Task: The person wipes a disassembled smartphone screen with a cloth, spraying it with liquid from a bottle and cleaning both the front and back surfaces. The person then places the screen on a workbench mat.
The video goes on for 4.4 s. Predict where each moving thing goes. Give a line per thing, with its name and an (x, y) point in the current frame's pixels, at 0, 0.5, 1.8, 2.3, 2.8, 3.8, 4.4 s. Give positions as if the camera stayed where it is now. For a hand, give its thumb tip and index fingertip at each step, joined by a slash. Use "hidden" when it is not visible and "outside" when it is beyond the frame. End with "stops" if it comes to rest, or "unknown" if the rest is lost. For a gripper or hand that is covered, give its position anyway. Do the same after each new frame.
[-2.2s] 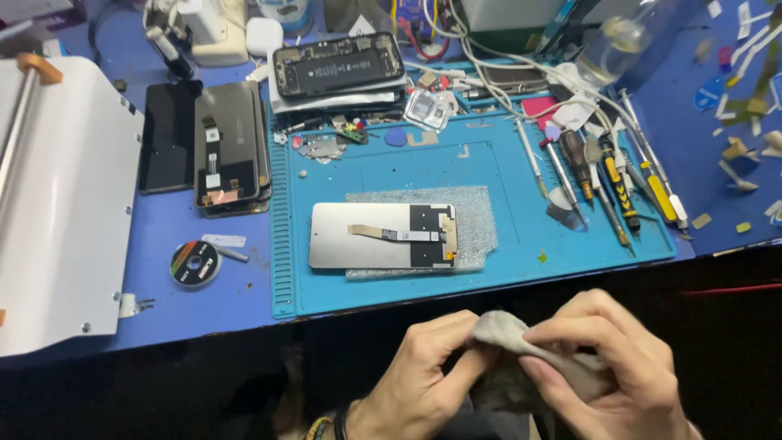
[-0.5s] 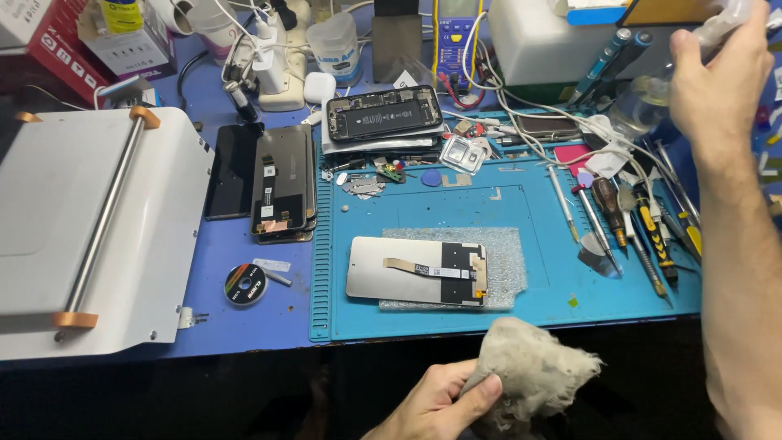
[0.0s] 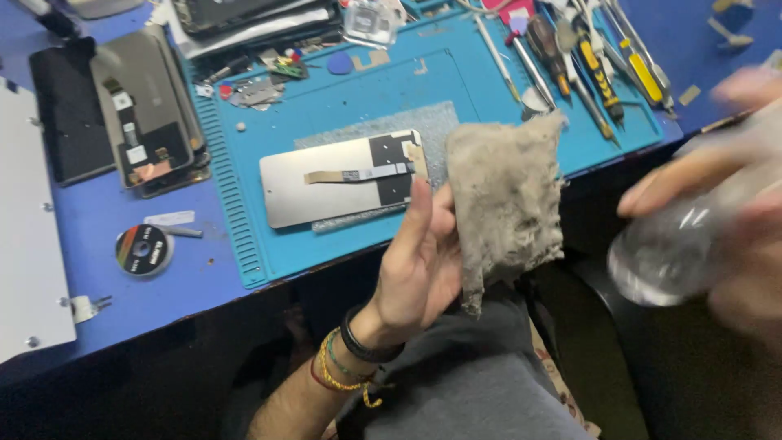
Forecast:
gray cleaning cloth: (507, 202) (615, 230) (566, 233) (513, 265) (464, 294) (476, 282) (539, 151)
clear spray bottle: (684, 238) (672, 380) hidden hidden hidden hidden outside
smartphone screen with flex cable: (342, 178) (342, 178) (342, 178) (342, 178) (342, 178) (342, 178) (369, 183)
left hand: (422, 184)/(504, 160) (515, 197)/(628, 191) (548, 245)/(555, 190) (504, 271)/(520, 226) (447, 268)/(462, 302) (457, 275)/(451, 256) (386, 225)/(341, 123)
right hand: (691, 251)/(646, 169) (681, 326)/(596, 337) unknown

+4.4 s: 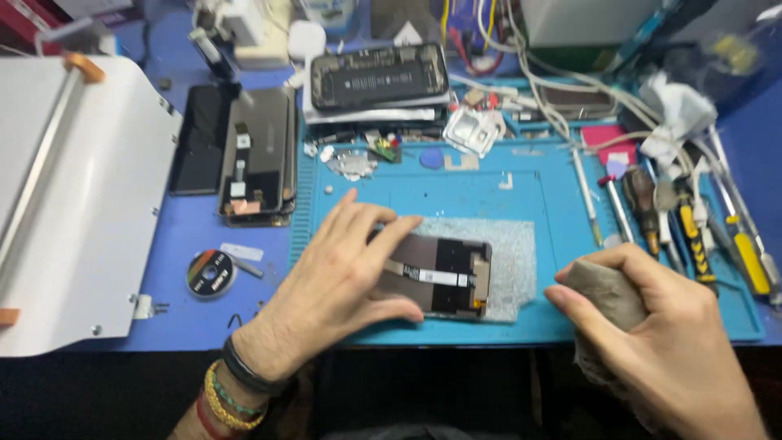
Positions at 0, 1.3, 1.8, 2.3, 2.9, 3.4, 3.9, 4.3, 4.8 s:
gray cleaning cloth: (605, 306) (555, 327) (552, 348) (554, 347) (536, 343) (546, 308) (545, 350) (558, 353) (550, 353)
smartphone screen with flex cable: (422, 274) (422, 233) (425, 235) (425, 233) (419, 227) (432, 237) (413, 227) (420, 229) (422, 233)
left hand: (425, 320)/(415, 215) (443, 236)/(422, 187) (446, 237)/(427, 195) (451, 238)/(427, 197) (451, 231)/(419, 193) (463, 253)/(431, 207) (438, 226)/(405, 179) (448, 232)/(413, 184) (451, 236)/(421, 195)
right hand: (554, 295)/(566, 289) (546, 293)/(534, 285) (529, 306)/(534, 300) (526, 305)/(531, 299) (511, 304)/(535, 323) (513, 280)/(524, 290) (519, 313)/(527, 318) (527, 306)/(533, 306) (516, 314)/(522, 317)

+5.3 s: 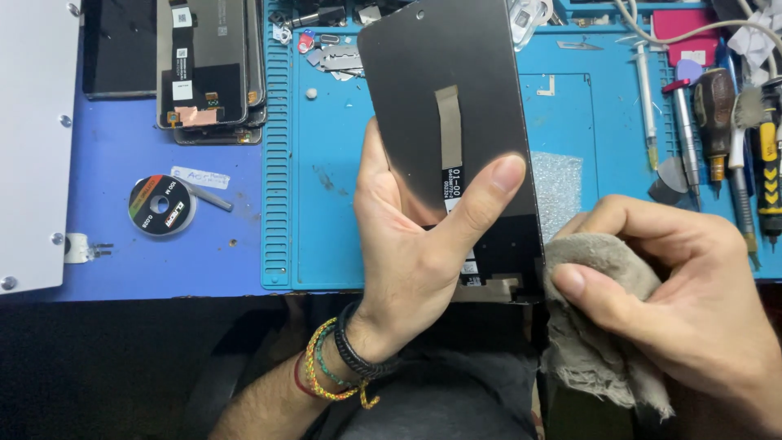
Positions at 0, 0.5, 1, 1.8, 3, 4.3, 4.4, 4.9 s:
gray cleaning cloth: (599, 318) (597, 312) (589, 289) (602, 188) (596, 224) (592, 211) (565, 269) (576, 229)
smartphone screen with flex cable: (455, 152) (451, 154) (454, 168) (495, 211) (498, 272) (485, 307) (455, 286) (470, 301)
left hand: (515, 164)/(457, 99) (514, 170)/(457, 98) (507, 181)/(456, 132) (558, 219)/(511, 130) (542, 177)/(518, 139) (521, 151)/(491, 169) (467, 109)/(441, 142) (510, 141)/(474, 167)
right hand: (555, 269)/(577, 283) (554, 267)/(551, 261) (544, 242)/(542, 239) (577, 128)/(571, 139) (571, 162)/(571, 182) (559, 158)/(585, 192) (528, 219)/(564, 254) (540, 182)/(576, 218)

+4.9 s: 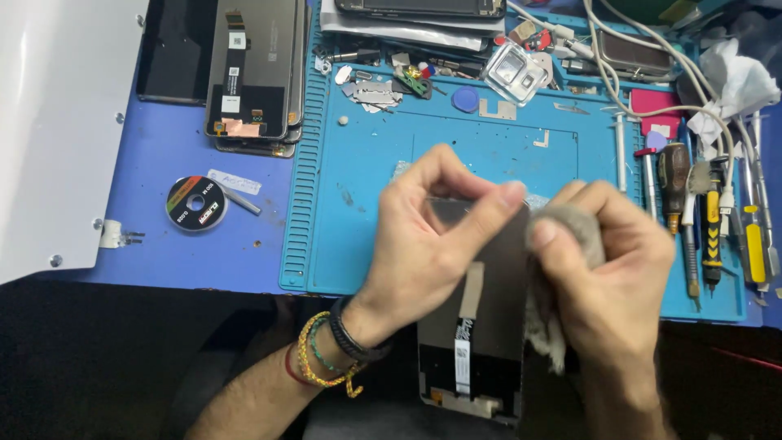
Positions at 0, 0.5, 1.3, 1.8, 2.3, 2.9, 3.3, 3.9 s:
gray cleaning cloth: (558, 263) (571, 259) (550, 245) (549, 237) (554, 237) (557, 233) (541, 290) (551, 264)
smartphone screen with flex cable: (473, 312) (481, 316) (470, 292) (468, 293) (475, 298) (482, 286) (441, 231) (470, 258)
left hand: (516, 190)/(485, 205) (535, 200)/(500, 212) (516, 172)/(489, 183) (517, 171)/(484, 184) (517, 172)/(484, 186) (504, 163)/(473, 181) (423, 96)/(403, 117) (452, 125)/(433, 147)
right hand: (535, 223)/(559, 254) (551, 214)/(580, 249) (532, 206)/(555, 239) (532, 192)/(552, 225) (533, 195)/(557, 229) (530, 190)/(552, 218) (500, 265)/(531, 289) (518, 227)/(542, 256)

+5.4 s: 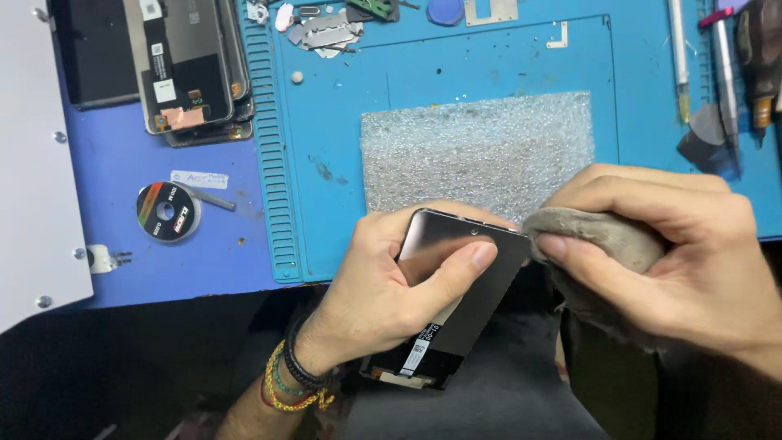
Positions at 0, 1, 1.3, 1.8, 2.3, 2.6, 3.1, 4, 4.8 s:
gray cleaning cloth: (596, 251) (587, 246) (582, 243) (567, 240) (542, 230) (545, 229) (525, 225) (565, 234) (551, 229)
left hand: (488, 250)/(505, 236) (495, 253)/(476, 266) (494, 255)/(477, 265) (494, 256)/(472, 267) (503, 265)/(494, 256) (498, 260)/(476, 263) (495, 255)/(497, 243) (494, 256)/(476, 267) (496, 258)/(466, 273)
right hand: (540, 236)/(549, 241) (537, 237)/(535, 238) (510, 234)/(503, 226) (526, 237)/(515, 235) (491, 238)/(501, 230) (489, 242)/(499, 230) (487, 229)/(488, 219) (512, 237)/(515, 238) (493, 240)/(503, 231)

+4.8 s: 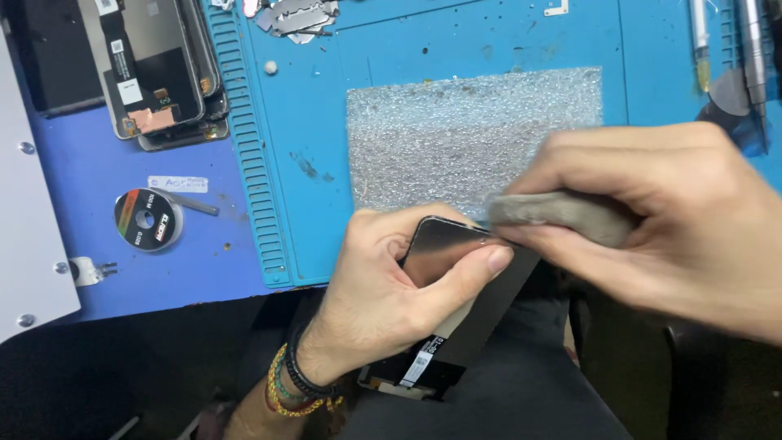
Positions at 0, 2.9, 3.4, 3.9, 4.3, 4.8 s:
gray cleaning cloth: (562, 215) hidden hidden hidden (525, 221) (508, 221)
left hand: (502, 250)/(469, 267) (509, 244)/(499, 246) (513, 255)/(476, 268) (498, 250)/(472, 260) (507, 255)/(477, 261) (502, 252)/(457, 265)

